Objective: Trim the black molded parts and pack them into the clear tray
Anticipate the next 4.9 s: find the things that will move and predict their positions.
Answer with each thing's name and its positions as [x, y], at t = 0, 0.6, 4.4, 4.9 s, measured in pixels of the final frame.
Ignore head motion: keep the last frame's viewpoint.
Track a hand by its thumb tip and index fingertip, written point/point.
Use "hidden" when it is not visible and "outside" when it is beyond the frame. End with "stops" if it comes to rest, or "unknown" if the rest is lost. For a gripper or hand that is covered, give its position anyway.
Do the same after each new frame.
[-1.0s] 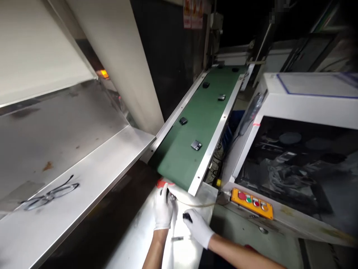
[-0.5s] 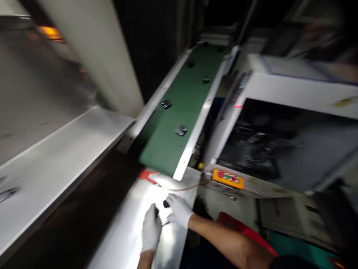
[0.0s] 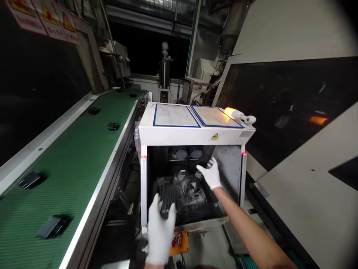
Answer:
black molded part: hidden [186, 164] hidden [174, 228]
left hand: [170, 203]/[158, 195] [186, 162]/[186, 163] unknown
right hand: [200, 166]/[213, 159] [200, 162]/[201, 162] [193, 204]/[188, 191] [204, 165]/[198, 159]

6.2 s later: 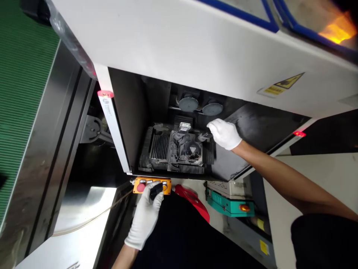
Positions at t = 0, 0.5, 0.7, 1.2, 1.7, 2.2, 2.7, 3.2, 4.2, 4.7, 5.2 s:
black molded part: [156, 191] [160, 186] [163, 181] [181, 179] [178, 169] [189, 180] hidden hidden hidden hidden hidden
left hand: [163, 191]/[159, 184] [165, 186]/[163, 178] [168, 182]/[166, 175] [177, 181]/[176, 169] [191, 175]/[184, 161] [196, 184]/[188, 182] [190, 180]/[189, 187] [154, 192]/[155, 196] [158, 187]/[159, 190] [159, 192]/[159, 191] unknown
right hand: [211, 128]/[208, 127] [205, 135]/[210, 126] [207, 136]/[211, 126] [205, 137]/[211, 127] [199, 149]/[194, 138] [191, 163]/[172, 178] [180, 138]/[181, 130] [173, 132]/[177, 116] [179, 132]/[180, 123] [170, 122]/[179, 122] [195, 123]/[205, 110]

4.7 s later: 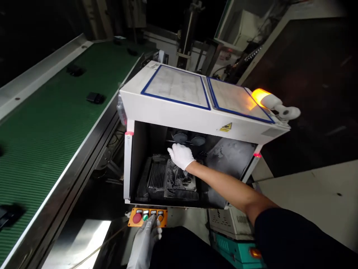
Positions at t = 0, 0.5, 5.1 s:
right hand: [168, 150]/[174, 150] [186, 150]/[192, 142] outside

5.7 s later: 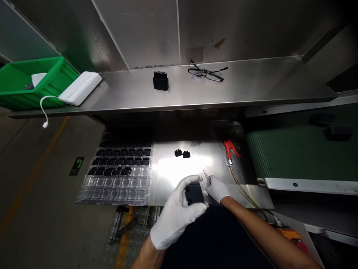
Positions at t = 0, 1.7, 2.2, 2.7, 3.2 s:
black molded part: [178, 152] [178, 152] [178, 152] [179, 150] [132, 95]
black molded part: [186, 155] [186, 155] [186, 155] [185, 135] [182, 91]
black molded part: [195, 194] [141, 81] stops
metal trimming knife: [208, 178] [207, 179] [205, 174] [205, 173] [206, 171]
left hand: [209, 206]/[200, 179] [139, 83]/[150, 72] [174, 144]/[176, 134] [180, 153]/[182, 150] [140, 94]/[139, 91]
right hand: [209, 184]/[210, 182] [209, 184]/[208, 179] [207, 176]/[208, 176] unknown

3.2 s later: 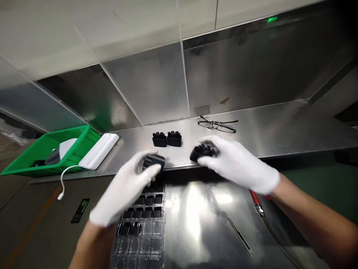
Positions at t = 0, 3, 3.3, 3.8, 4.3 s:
black molded part: [153, 162] [167, 151] [157, 155] [188, 258] outside
black molded part: [202, 152] [188, 145] stops
metal trimming knife: [239, 235] [239, 235] [230, 220] [233, 231] outside
left hand: [162, 166]/[159, 155] [175, 154]/[170, 141] [170, 155]/[164, 150] [174, 229]/[193, 243] outside
right hand: [202, 161]/[198, 149] [236, 259]/[226, 243] [241, 236]/[231, 226] [238, 237]/[235, 235] outside

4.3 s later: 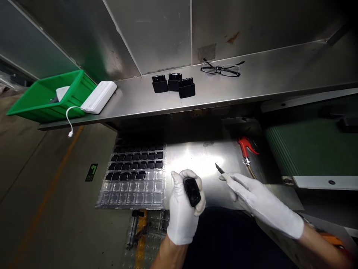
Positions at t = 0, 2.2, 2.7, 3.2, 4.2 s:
black molded part: [192, 191] [193, 198] [205, 194] [216, 192] [221, 187]
metal trimming knife: [222, 171] [201, 207] [203, 207] [238, 207] [257, 175]
left hand: [174, 172]/[197, 179] [178, 181]/[194, 193] unknown
right hand: [226, 177]/[227, 191] [204, 217]/[211, 246] [204, 221]/[210, 234] [236, 210]/[237, 243] [239, 154]/[249, 148]

